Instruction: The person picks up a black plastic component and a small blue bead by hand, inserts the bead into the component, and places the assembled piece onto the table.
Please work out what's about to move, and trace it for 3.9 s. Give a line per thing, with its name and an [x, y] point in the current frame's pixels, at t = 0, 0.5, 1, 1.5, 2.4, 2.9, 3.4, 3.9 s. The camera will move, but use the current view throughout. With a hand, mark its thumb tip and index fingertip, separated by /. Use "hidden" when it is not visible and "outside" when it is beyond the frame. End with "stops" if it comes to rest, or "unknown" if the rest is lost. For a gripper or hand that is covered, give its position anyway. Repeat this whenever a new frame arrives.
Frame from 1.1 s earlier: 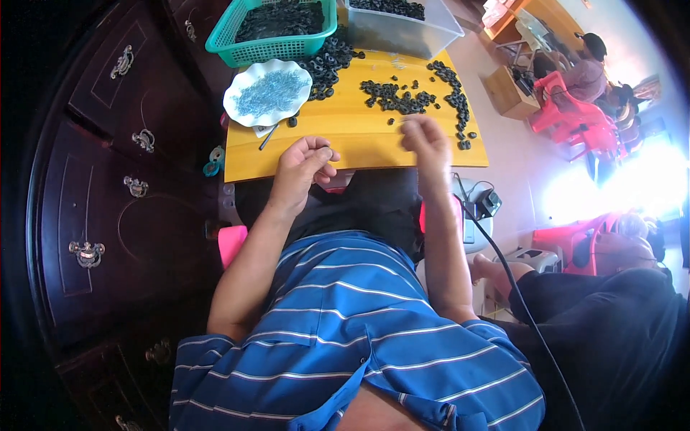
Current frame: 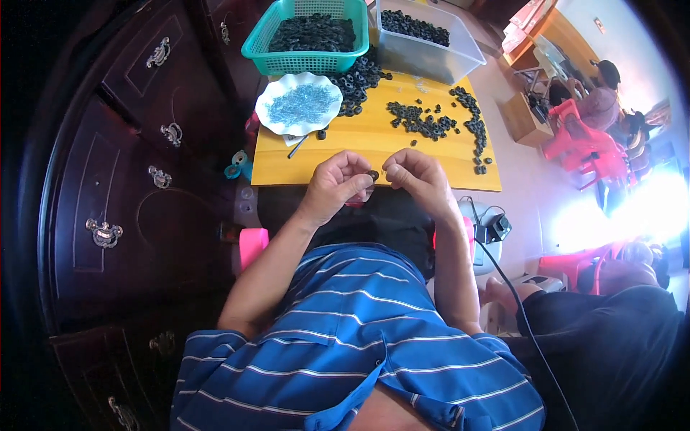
small black plastic cap: [414, 142] [414, 142] [414, 142] [400, 154] [376, 173] [374, 173] [375, 175] hidden
right hand: [389, 167]/[388, 170] [378, 174]/[380, 175] [387, 163]/[384, 166] [415, 144]/[418, 137] [384, 168]/[381, 166] [381, 170]/[377, 168] [380, 172]/[380, 175] [378, 178]/[380, 179]

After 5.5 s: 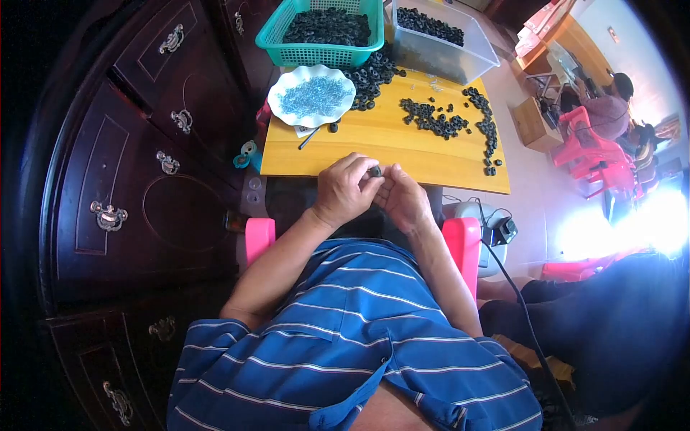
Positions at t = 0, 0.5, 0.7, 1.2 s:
round black plastic housing: [375, 171] [378, 170] [387, 161] [371, 22]
small black plastic cap: [375, 171] [378, 170] [387, 161] [371, 22]
right hand: [398, 164]/[375, 170] [386, 169]/[377, 171] [388, 164]/[385, 166] [387, 47]/[392, 37]

